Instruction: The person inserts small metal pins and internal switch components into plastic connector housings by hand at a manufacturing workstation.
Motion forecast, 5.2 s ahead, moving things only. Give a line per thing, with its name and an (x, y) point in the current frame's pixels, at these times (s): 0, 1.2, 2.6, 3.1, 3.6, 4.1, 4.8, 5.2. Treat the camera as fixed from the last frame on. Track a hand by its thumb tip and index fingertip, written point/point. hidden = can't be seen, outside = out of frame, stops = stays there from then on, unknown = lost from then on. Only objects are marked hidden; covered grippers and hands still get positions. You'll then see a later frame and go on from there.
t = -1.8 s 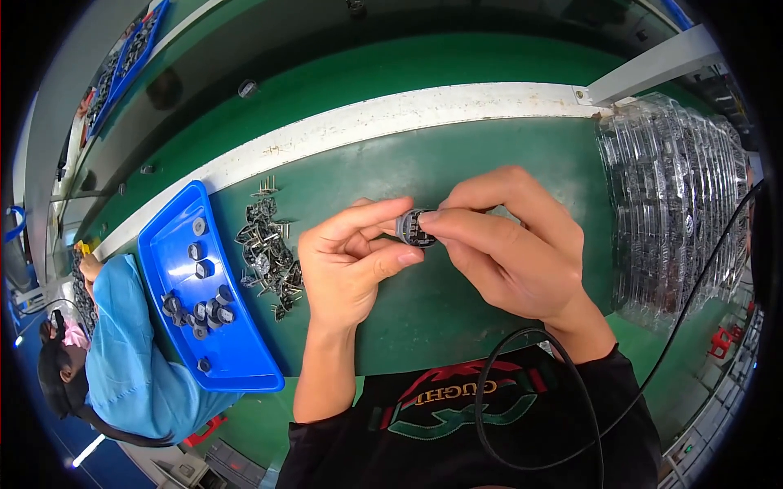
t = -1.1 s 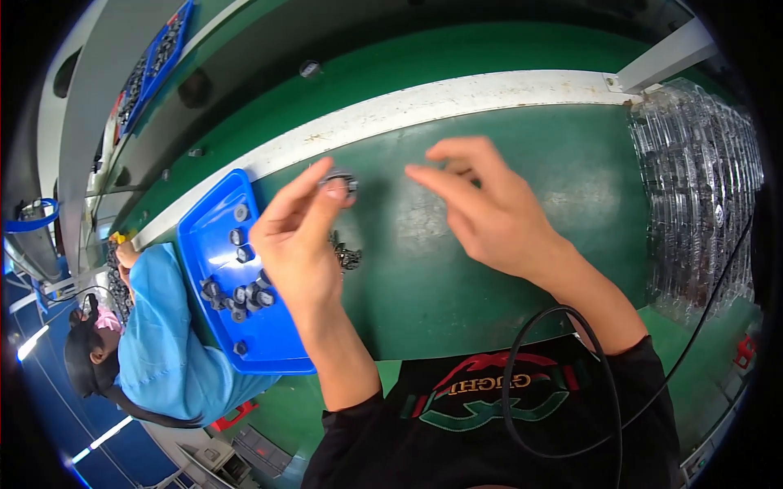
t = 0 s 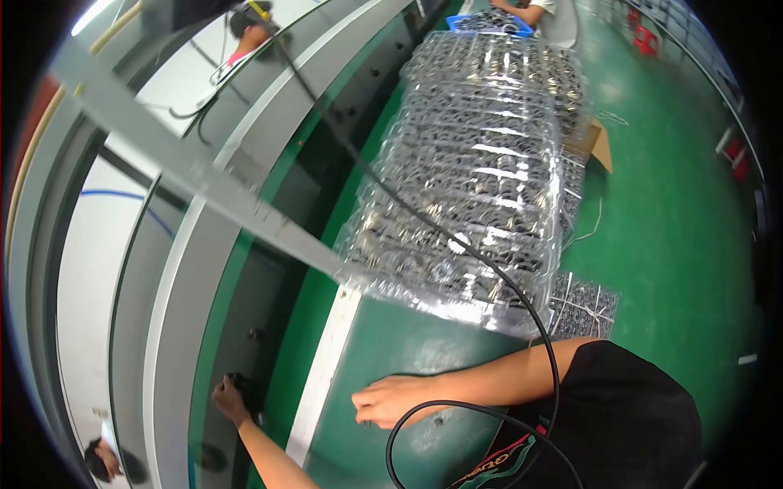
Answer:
gray plastic connector housing: (235, 381) (223, 392) hidden hidden hidden hidden hidden hidden
gray plastic connector housing: hidden (321, 461) (330, 458) (265, 479) (246, 451) (236, 388) (230, 392) (230, 392)
metal pin switch insert: (366, 421) (328, 431) (354, 444) (296, 449) (250, 448) hidden hidden hidden
metal pin switch insert: hidden hidden hidden hidden hidden (370, 430) (341, 439) (320, 445)
left hand: (226, 375)/(229, 381) (355, 445)/(330, 437) (370, 448)/(341, 431) (279, 475)/(263, 469) (245, 447)/(239, 445) (234, 385)/(233, 395) (306, 437)/(304, 428) (342, 450)/(311, 441)
right hand: (377, 419)/(369, 419) (328, 425)/(318, 422) (359, 435)/(341, 439) (328, 470)/(319, 466) (333, 463)/(326, 457) (375, 437)/(366, 429) (388, 442)/(373, 442) (324, 441)/(312, 438)

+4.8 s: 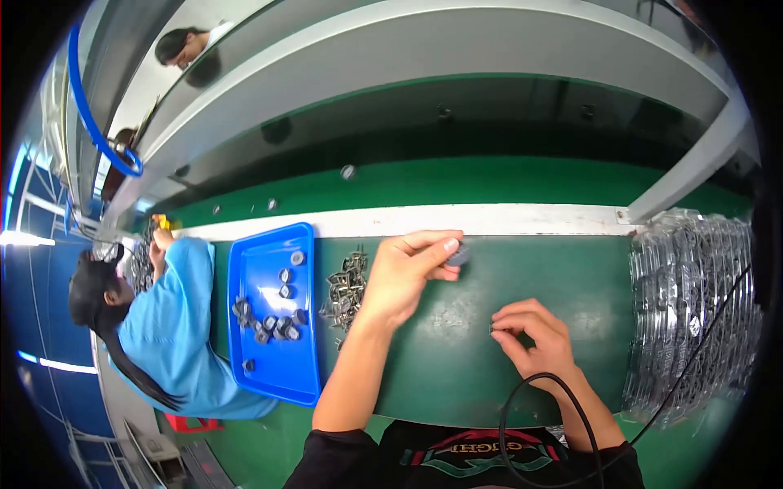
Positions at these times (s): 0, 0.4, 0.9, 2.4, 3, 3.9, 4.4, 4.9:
gray plastic connector housing: (456, 254) (409, 279) (407, 281) (451, 283) (298, 226) (457, 118) (457, 118) hidden
metal pin switch insert: (485, 289) (478, 274) (479, 285) (463, 299) (312, 233) hidden hidden hidden
gray plastic connector housing: hidden hidden hidden hidden (437, 161) (472, 159) (499, 266) (501, 290)
metal pin switch insert: hidden hidden hidden hidden hidden (516, 293) (500, 276) (487, 301)
left hand: (447, 239)/(450, 230) (464, 295)/(454, 252) (467, 309)/(458, 266) (472, 315)/(454, 275) (302, 229)/(304, 218) (474, 178)/(474, 153) (480, 291)/(474, 252) (484, 323)/(474, 284)
right hand: (491, 335)/(493, 323) (487, 276)/(489, 261) (485, 280)/(490, 269) (475, 292)/(475, 287) (379, 256)/(374, 249) (522, 300)/(525, 273) (510, 277)/(513, 269) (493, 298)/(501, 293)

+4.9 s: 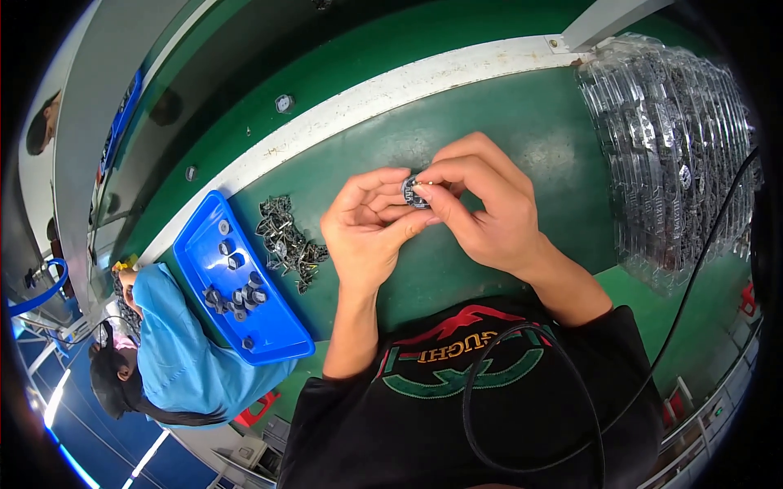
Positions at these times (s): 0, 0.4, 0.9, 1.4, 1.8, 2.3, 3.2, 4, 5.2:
gray plastic connector housing: (414, 192) (433, 178) (237, 180) (267, 67) (280, 16) outside outside hidden hidden
metal pin switch insert: (417, 192) (416, 191) (244, 186) (282, 70) hidden hidden hidden hidden hidden
gray plastic connector housing: hidden hidden (335, 74) (335, 74) (335, 74) (349, 83) (436, 162) (427, 158) (242, 40)
metal pin switch insert: hidden hidden hidden hidden (400, 203) (432, 146) (433, 167) (419, 170) hidden
left hand: (428, 213)/(398, 173) (417, 214)/(390, 175) (236, 187)/(225, 172) (273, 71)/(269, 63) (296, 14)/(272, 13) (358, 84)/(341, 67) (405, 188)/(408, 141) (403, 184)/(397, 147) (262, 38)/(254, 49)
right hand: (424, 184)/(431, 177) (428, 184)/(432, 175) (340, 217)/(331, 204) (353, 210)/(345, 203) (401, 209)/(403, 193) (435, 150)/(433, 127) (443, 159)/(453, 153) (435, 161)/(437, 146) (354, 203)/(346, 191)

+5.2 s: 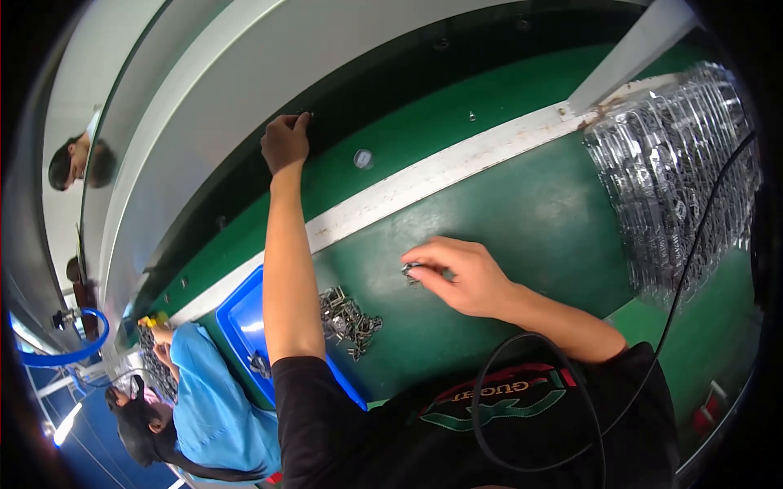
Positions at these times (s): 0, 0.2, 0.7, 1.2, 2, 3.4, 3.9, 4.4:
gray plastic connector housing: (302, 120) (356, 93) (356, 93) (356, 93) (356, 93) (356, 93) hidden hidden
gray plastic connector housing: (363, 159) (363, 159) (417, 194) (466, 258) (321, 180) (383, 85) stops
metal pin switch insert: (410, 268) (475, 243) (488, 251) (475, 257) (323, 180) hidden hidden hidden
gray plastic connector housing: hidden hidden hidden hidden hidden (462, 241) (460, 259) (476, 267)
metal pin switch insert: (411, 279) (425, 271) (425, 271) hidden hidden (478, 228) (476, 251) (476, 266)
left hand: (306, 112)/(297, 121) (356, 114)/(337, 116) (425, 210)/(417, 174) (470, 274)/(460, 233) (319, 181)/(315, 169) (460, 252)/(446, 217) (449, 273)/(445, 231) (476, 287)/(455, 249)
right hand: (414, 277)/(406, 266) (480, 245)/(467, 229) (494, 246)/(479, 234) (484, 249)/(483, 240) (416, 285)/(414, 267) (487, 244)/(478, 228) (488, 250)/(481, 233) (481, 258)/(486, 252)

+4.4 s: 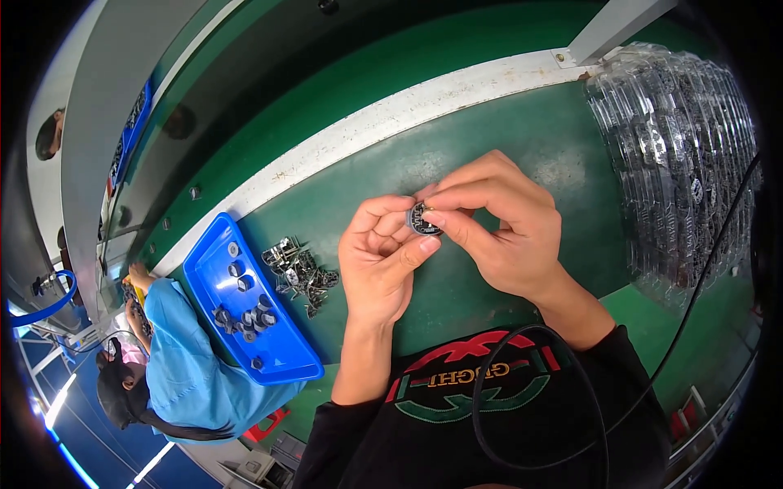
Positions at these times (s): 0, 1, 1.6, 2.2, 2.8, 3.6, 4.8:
gray plastic connector housing: (422, 219) (262, 173) (253, 69) stops
gray plastic connector housing: hidden hidden hidden (345, 192) (413, 208) (364, 227) (237, 76)
metal pin switch insert: hidden hidden (389, 245) (402, 223) (427, 202) hidden hidden
left hand: (431, 246)/(405, 198) (268, 171)/(265, 162) (221, 105)/(212, 114) (321, 189)/(338, 175) (408, 226)/(393, 187) (366, 239)/(353, 215) (225, 175)/(216, 165)
right hand: (434, 210)/(437, 201) (341, 277)/(336, 259) (399, 251)/(382, 242) (406, 217)/(399, 205) (438, 191)/(439, 181) (402, 237)/(389, 219) (417, 215)/(419, 213)

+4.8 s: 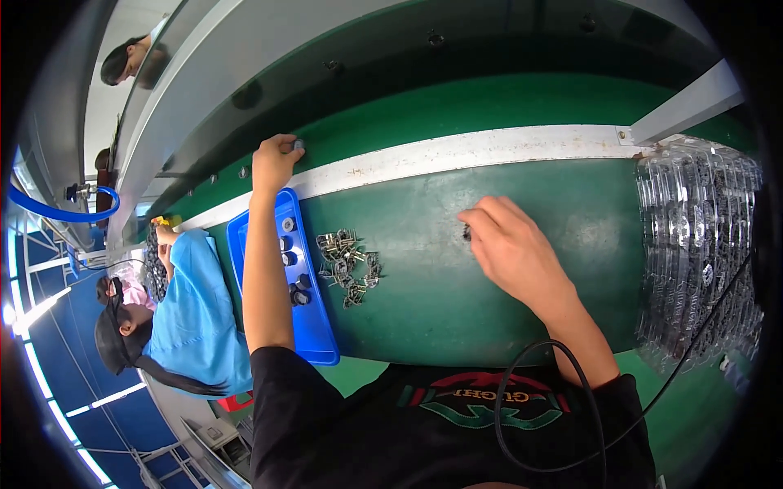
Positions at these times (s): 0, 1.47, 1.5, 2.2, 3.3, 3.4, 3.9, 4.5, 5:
gray plastic connector housing: (297, 145) (454, 246) (452, 246) (452, 254) (280, 280) (278, 270) (398, 96) (402, 38) (402, 38)
metal pin switch insert: (467, 232) (460, 245) (460, 245) (450, 255) hidden hidden hidden hidden hidden
gray plastic connector housing: hidden hidden hidden hidden (316, 140) (316, 140) (316, 140) (342, 135) (446, 218)
metal pin switch insert: hidden hidden hidden hidden hidden hidden (417, 270) (475, 249) (482, 251)
metal pin switch insert: hidden hidden hidden hidden hidden hidden (418, 277) (434, 240) hidden
left hand: (299, 153)/(292, 141) (459, 259)/(463, 219) (458, 260)/(462, 219) (453, 266)/(455, 227) (285, 281)/(272, 267) (290, 273)/(281, 261) (397, 96)/(391, 94) (347, 138)/(336, 126) (448, 240)/(432, 194)
right hand: (476, 242)/(479, 241) (475, 241)/(466, 231) (475, 243)/(466, 233) (462, 264)/(462, 245) (397, 274)/(396, 266) (384, 275)/(387, 270) (430, 291)/(425, 285) (482, 262)/(487, 254) (486, 265)/(485, 235)

